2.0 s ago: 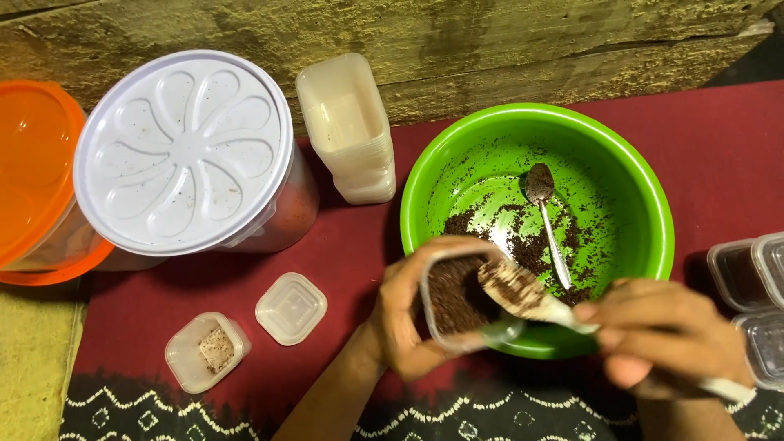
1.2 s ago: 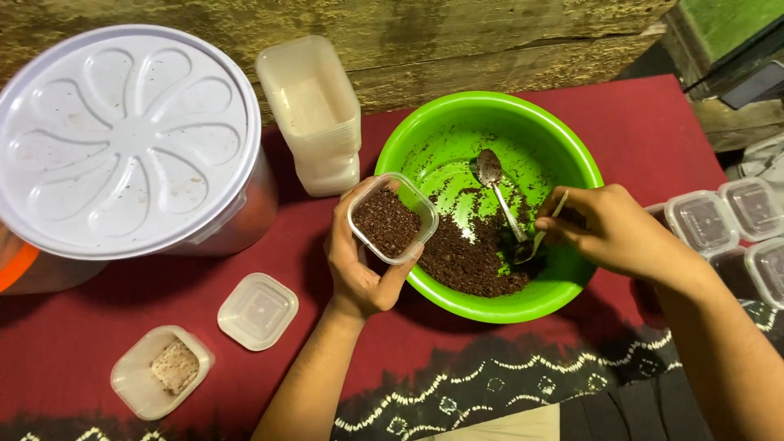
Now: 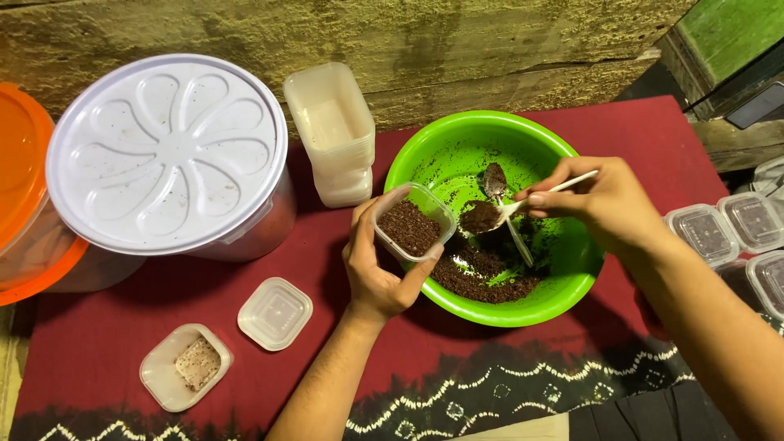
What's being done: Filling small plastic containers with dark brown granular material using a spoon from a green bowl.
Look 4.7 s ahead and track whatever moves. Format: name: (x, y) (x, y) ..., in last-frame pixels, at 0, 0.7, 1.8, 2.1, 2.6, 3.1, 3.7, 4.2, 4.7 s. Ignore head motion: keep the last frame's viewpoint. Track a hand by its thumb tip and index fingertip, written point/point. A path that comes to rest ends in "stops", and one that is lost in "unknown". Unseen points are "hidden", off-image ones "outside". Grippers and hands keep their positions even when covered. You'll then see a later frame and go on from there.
small clear square plastic container: (413, 225) (448, 242) (463, 260) (465, 260) (463, 257) (459, 255) (466, 262) (401, 226) (412, 229)
white plastic spoon: (527, 202) (505, 233) (534, 270) (521, 263) (516, 271) (521, 272) (522, 261) (515, 197) (477, 223)
left hand: (433, 248)/(400, 194) (471, 267)/(429, 207) (488, 287)/(442, 223) (488, 284)/(446, 220) (492, 277)/(440, 219) (488, 279)/(434, 219) (485, 293)/(447, 220) (429, 250)/(380, 192) (441, 253)/(390, 198)
right hand: (534, 202)/(542, 195) (517, 247)/(550, 262) (543, 285)/(567, 280) (527, 277)/(550, 278) (511, 286)/(536, 289) (523, 290)/(542, 283) (533, 269)/(548, 267) (521, 196)/(524, 194) (473, 227)/(479, 224)

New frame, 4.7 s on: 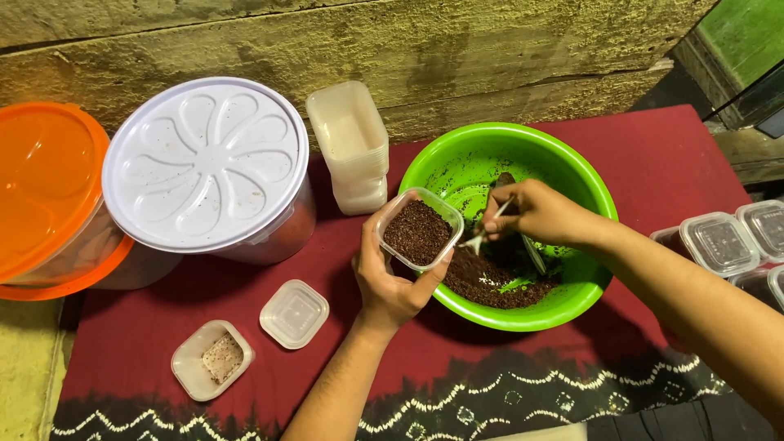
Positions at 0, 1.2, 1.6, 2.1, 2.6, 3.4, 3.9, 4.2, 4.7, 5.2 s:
small clear square plastic container: (419, 230) (455, 249) (454, 252) (463, 256) (462, 253) (466, 262) (432, 236) stops
white plastic spoon: (486, 228) (508, 235) (523, 254) (529, 259) (522, 257) (523, 277) (572, 214) (557, 254) (493, 248) (549, 215)
left hand: (447, 253)/(398, 201) (475, 276)/(433, 221) (480, 280)/(434, 218) (489, 283)/(443, 223) (491, 277)/(440, 220) (489, 289)/(449, 226) (460, 253)/(412, 206) stops
right hand: (482, 232)/(488, 229) (539, 258)/(530, 255) (537, 268)/(559, 265) (543, 271)/(571, 272) (525, 273)/(551, 274) (534, 297)/(559, 291) (586, 227)/(613, 229) (566, 261)/(562, 253) (489, 257)/(499, 252) (558, 225)/(578, 221)

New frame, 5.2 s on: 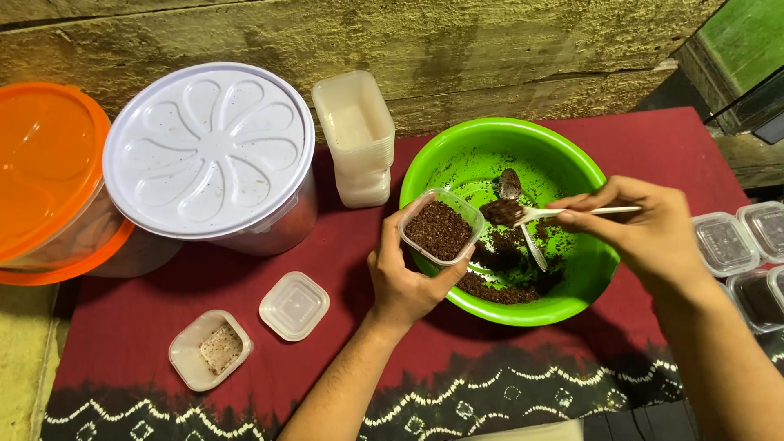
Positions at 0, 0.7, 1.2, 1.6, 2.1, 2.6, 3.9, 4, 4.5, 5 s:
small clear square plastic container: (440, 228) (457, 239) (457, 240) (462, 244) (473, 251) (453, 256) (447, 264) (451, 265) (458, 274) (465, 283)
white plastic spoon: (554, 212) (534, 216) (523, 240) (519, 255) (531, 255) (526, 254) (495, 276) (504, 271) (515, 270) (532, 280)
left hand: (466, 249)/(423, 200) (481, 262)/(438, 207) (480, 265)/(439, 210) (487, 270)/(441, 212) (496, 278)/(462, 214) (448, 299)/(442, 201) (409, 273)/(462, 226) (412, 273)/(464, 227) (418, 284)/(472, 235) (423, 291)/(484, 244)
right hand: (563, 222)/(583, 218) (544, 231)/(573, 231) (552, 275)/(565, 278) (525, 275)/(544, 269) (538, 266)/(564, 268) (531, 265)/(560, 270) (503, 294)/(518, 288) (513, 288)/(527, 283) (522, 285)/(539, 278) (545, 295)/(566, 285)

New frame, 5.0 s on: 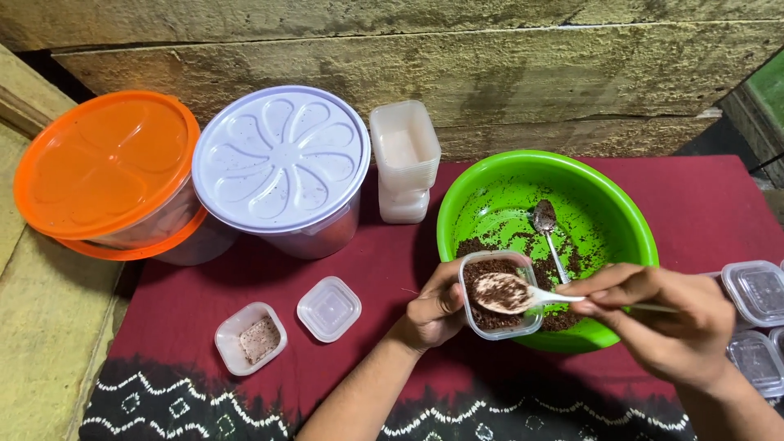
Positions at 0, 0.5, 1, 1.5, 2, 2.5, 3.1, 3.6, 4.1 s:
small clear square plastic container: (500, 294) (494, 293) (482, 267) (456, 233) (463, 236) (463, 235) (492, 252) (488, 254) (497, 260)
white plastic spoon: (566, 298) (552, 305) (622, 264) (590, 298) (511, 264) (535, 235) (607, 246) (565, 255) (536, 280)
left hand: (462, 295)/(520, 261) (455, 294)/(518, 261) (455, 289)/(482, 228) (449, 261)/(440, 208) (460, 268)/(444, 208) (460, 262)/(444, 208) (493, 283)/(472, 219) (489, 288)/(467, 221) (500, 297)/(480, 231)
right hand: (578, 314)/(599, 304) (574, 318)/(581, 312) (642, 279)/(674, 272) (593, 309)/(608, 307) (516, 273)/(517, 271) (542, 246)/(552, 245) (610, 263)/(624, 256) (589, 289)/(622, 304) (547, 302)/(566, 301)

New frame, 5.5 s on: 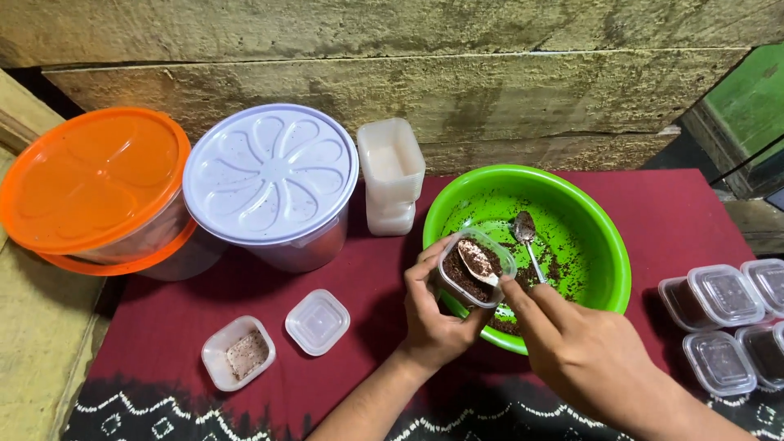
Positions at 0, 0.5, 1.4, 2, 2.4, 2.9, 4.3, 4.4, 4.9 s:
small clear square plastic container: (474, 269) (477, 277) (430, 382) (430, 376) (429, 377) (440, 380) (479, 384) (477, 382) (464, 383)
white plastic spoon: (502, 285) (512, 286) (459, 383) (454, 378) (458, 383) (457, 393) (562, 349) (562, 310) (520, 292)
left hand: (499, 296)/(443, 256) (501, 305)/(445, 261) (435, 407)/(415, 353) (414, 405)/(407, 334) (415, 401)/(407, 336) (440, 409)/(414, 338) (481, 415)/(453, 345) (479, 411)/(452, 342) (411, 385)/(376, 323)
right hand: (540, 330)/(507, 282) (552, 327)/(516, 282) (490, 405)/(462, 379) (488, 407)/(458, 377) (495, 415)/(460, 380) (496, 419)/(464, 391) (589, 374)/(568, 339) (586, 336)/(573, 310) (536, 301)/(548, 290)

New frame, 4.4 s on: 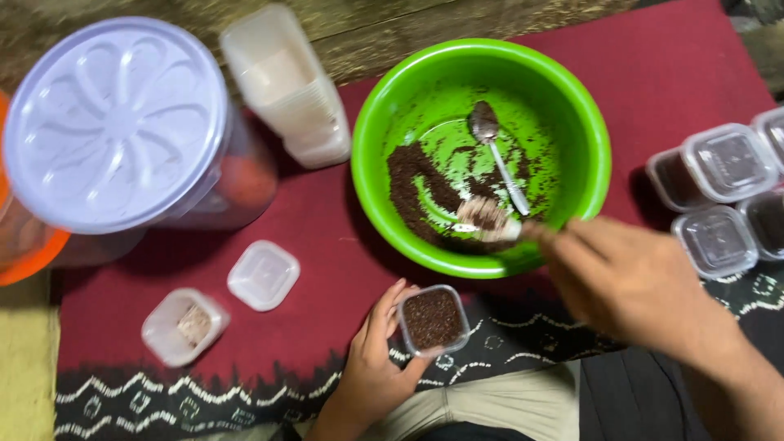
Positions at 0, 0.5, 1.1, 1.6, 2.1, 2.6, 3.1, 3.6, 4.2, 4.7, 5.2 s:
small clear square plastic container: (432, 321) (416, 327) (416, 327) (416, 327) (419, 326) (426, 333) (406, 328) (390, 327) (395, 326) (416, 324) (418, 325)
white plastic spoon: (521, 229) (485, 207) stops
small clear square plastic lid: (263, 276) (263, 276) (267, 270) (260, 272) (396, 335) (425, 330) (405, 326) (389, 325) (394, 324) (415, 321) (418, 322)
left hand: (439, 348)/(402, 283) (357, 341)/(304, 285) (293, 279)/(249, 231) (284, 289)/(262, 241) (406, 387)/(366, 335) (432, 370)/(395, 346) (362, 340)/(375, 318) (349, 324)/(354, 304) (353, 322)/(359, 304) (393, 332)/(382, 299) (400, 335)/(390, 294)
right hand: (548, 257)/(531, 229) (501, 216)/(515, 199) (537, 235)/(531, 210) (541, 280)/(533, 264) (447, 381)/(437, 342) (447, 370)/(428, 338) (466, 352)/(436, 328) (464, 341)/(429, 320) (459, 325)/(429, 283) (434, 356)/(422, 326) (429, 365)/(414, 332)

